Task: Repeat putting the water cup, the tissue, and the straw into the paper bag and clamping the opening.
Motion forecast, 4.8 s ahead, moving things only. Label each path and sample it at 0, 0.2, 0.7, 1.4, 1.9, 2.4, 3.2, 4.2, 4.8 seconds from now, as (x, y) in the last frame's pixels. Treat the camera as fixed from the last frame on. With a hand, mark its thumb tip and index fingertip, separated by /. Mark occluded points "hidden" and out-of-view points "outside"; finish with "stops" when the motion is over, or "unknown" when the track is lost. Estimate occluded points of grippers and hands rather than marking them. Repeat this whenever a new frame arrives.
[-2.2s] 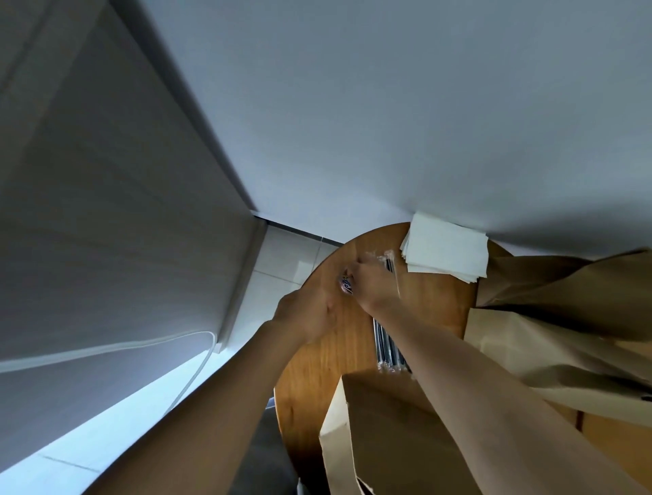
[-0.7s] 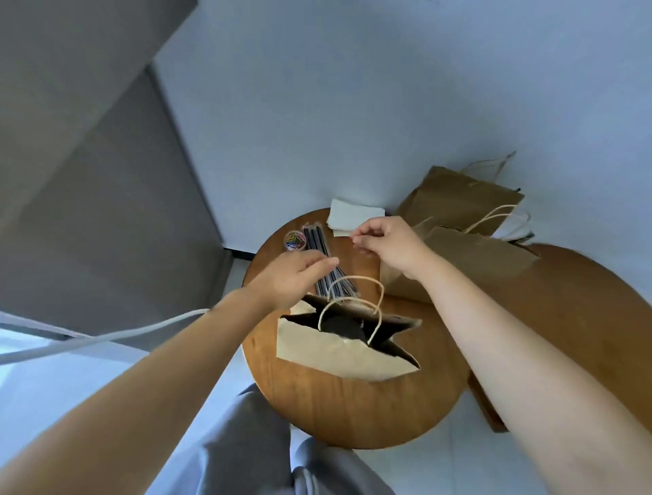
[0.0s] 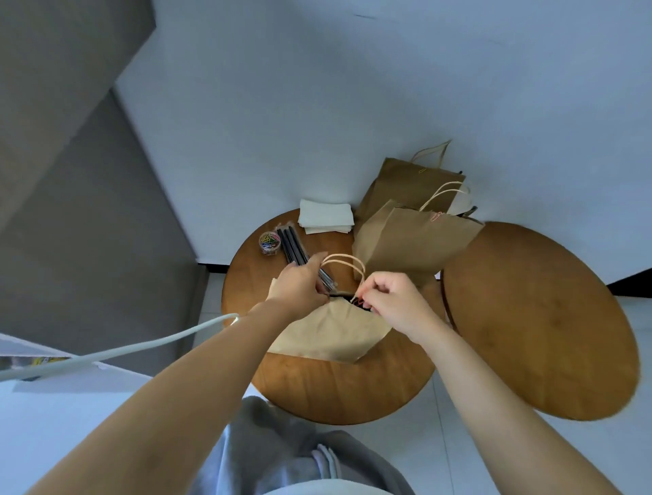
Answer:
brown paper bag with handles: (328, 327) (318, 331) (323, 332) (323, 331) (317, 333) (312, 333) (328, 328) (405, 286) (405, 283)
small red paper clip: (358, 300) (353, 301) (344, 302) (331, 305) (330, 304) (334, 305) (341, 306) (431, 256) (458, 260)
left hand: (326, 294)/(326, 250) (327, 294)/(333, 295) (329, 296)/(333, 301) (327, 301)/(328, 304) (323, 305)/(329, 307) (321, 298)/(318, 304) (299, 294)/(301, 300) (385, 252)/(385, 257) (387, 270)/(383, 257)
right hand: (365, 291)/(355, 298) (336, 305)/(330, 315) (333, 290)/(330, 287) (334, 293)/(329, 290) (341, 301)/(337, 300) (327, 292)/(323, 293) (376, 301)/(379, 300) (462, 254)/(459, 255) (457, 282)/(447, 279)

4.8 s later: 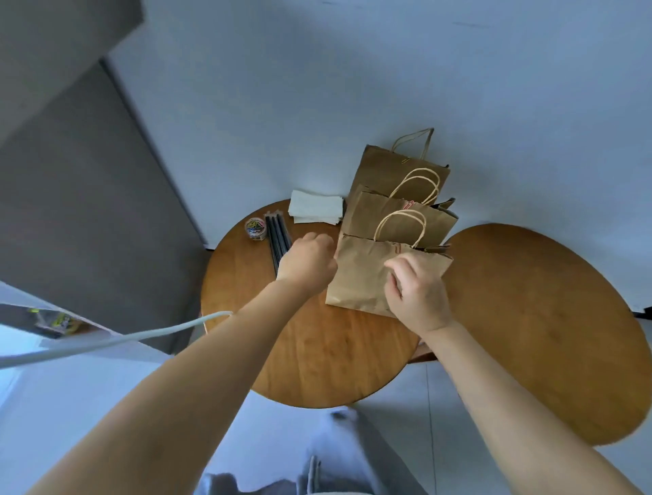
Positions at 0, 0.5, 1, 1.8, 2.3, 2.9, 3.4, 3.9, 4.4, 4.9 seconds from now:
left hand: (328, 254)/(329, 243) (5, 402)/(27, 380) outside outside outside outside outside outside outside outside
right hand: (393, 271)/(387, 268) (64, 406)/(84, 378) outside outside outside outside outside outside outside outside

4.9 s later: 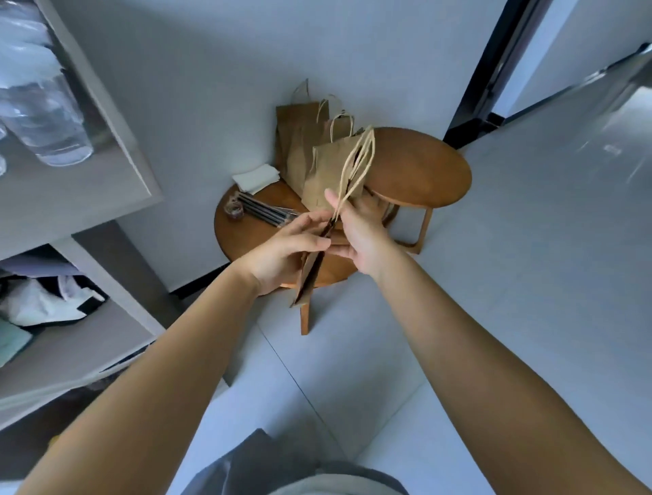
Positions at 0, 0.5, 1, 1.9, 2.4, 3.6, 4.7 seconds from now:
brown paper bag with handles: (318, 250) (322, 184) (301, 205) (300, 218) (292, 233) (299, 259) (299, 259)
left hand: (342, 247)/(343, 223) (329, 177)/(329, 179) (273, 198)/(276, 201) (266, 201)/(269, 204) (272, 199)/(272, 215) outside/(1, 186) outside
right hand: (326, 189)/(324, 194) (328, 186)/(318, 180) (331, 191)/(327, 198) (333, 196)/(333, 199) (313, 200)/(317, 204) (86, 200)/(94, 202) outside

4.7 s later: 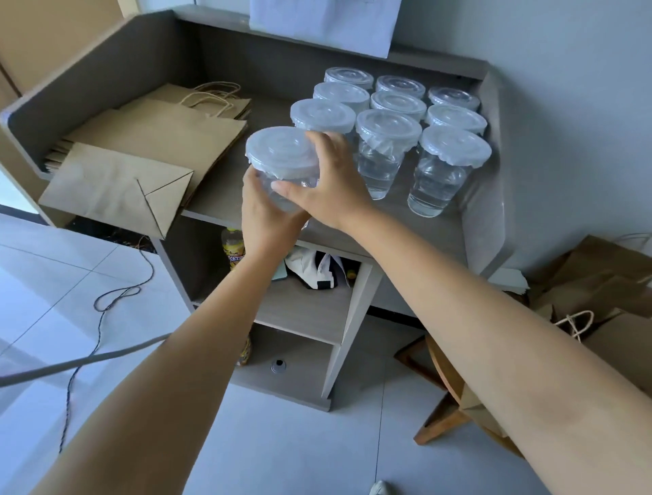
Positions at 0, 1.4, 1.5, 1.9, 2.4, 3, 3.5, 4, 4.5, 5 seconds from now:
brown paper bag with handles: (489, 408) (489, 408) (489, 408) (509, 375) (491, 359) (498, 362) (502, 369) (501, 369) (496, 351) (510, 365)
clear lidded water cup: (285, 171) outside outside outside outside (610, 334) (551, 354) (520, 364) (545, 348) (565, 351)
left hand: (315, 199)/(270, 169) outside/(633, 340) outside/(641, 335) (565, 367)/(568, 366) (595, 401)/(530, 346) (569, 394)/(525, 327) (540, 372)/(525, 321) (537, 369)/(519, 320) (570, 364)/(527, 309) (537, 293)/(528, 299)
right hand: (275, 183)/(305, 133) outside outside outside outside (592, 357)/(586, 303) (555, 381)/(527, 330) (523, 376)/(503, 338) (541, 344)/(530, 333) (582, 299)/(572, 299)

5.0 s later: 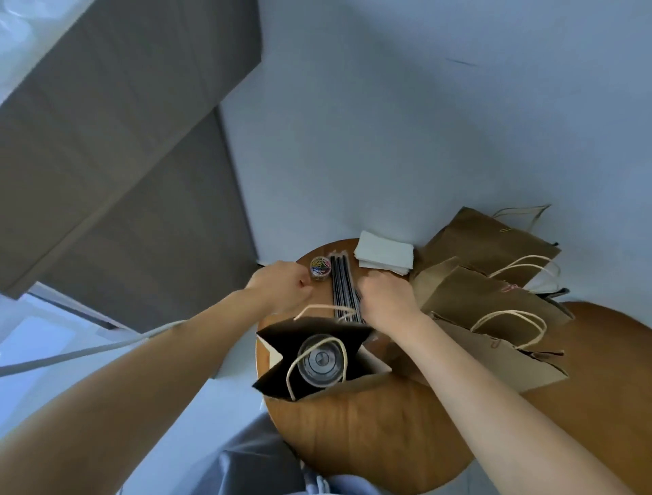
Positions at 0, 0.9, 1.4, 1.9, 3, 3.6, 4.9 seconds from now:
white tissue: hidden (385, 242) (385, 244) (385, 247) (326, 257) (325, 259) (356, 239)
wrapped black straw: hidden hidden hidden hidden hidden (352, 282) (362, 251)
left hand: (308, 283)/(305, 288) (344, 251)/(341, 259) (343, 252)/(346, 257) (340, 257)/(343, 261) (333, 252)/(328, 249) (330, 254)/(326, 251) (367, 232)/(367, 228)
right hand: (369, 294)/(365, 291) (366, 257)/(362, 256) (376, 280)/(372, 268) (378, 257)/(372, 256) (356, 280)/(352, 278) (347, 274)/(350, 277) (361, 241)/(369, 234)

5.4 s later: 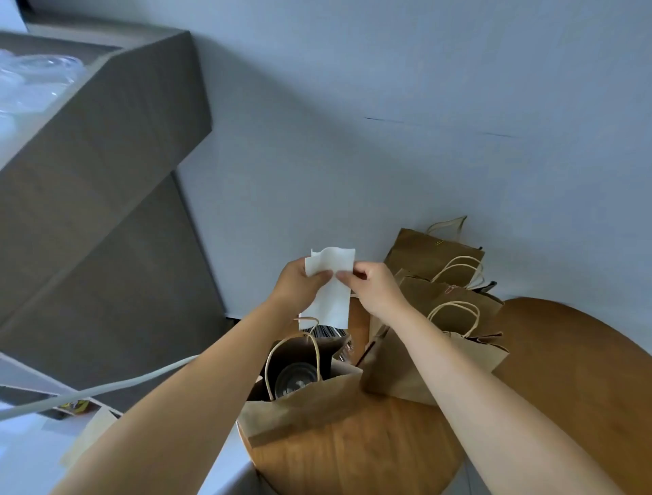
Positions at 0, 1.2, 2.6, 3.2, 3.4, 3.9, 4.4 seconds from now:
white tissue: (328, 288) (319, 311) (308, 267) (322, 265) (324, 269) (326, 295) (322, 320)
wrapped black straw: (369, 349) hidden (315, 269) (324, 281) (324, 286) (324, 302) (322, 320)
left hand: (330, 267)/(330, 266) (320, 307)/(315, 309) (315, 266)/(315, 260) (326, 264)/(331, 266) (335, 275)/(330, 269) (254, 304)/(259, 307) (293, 423)/(271, 362)
right hand: (337, 270)/(337, 279) (348, 342)/(347, 349) (310, 269)/(308, 267) (316, 270)/(320, 266) (321, 272)/(318, 264) (322, 291)/(324, 281) (318, 320)/(317, 310)

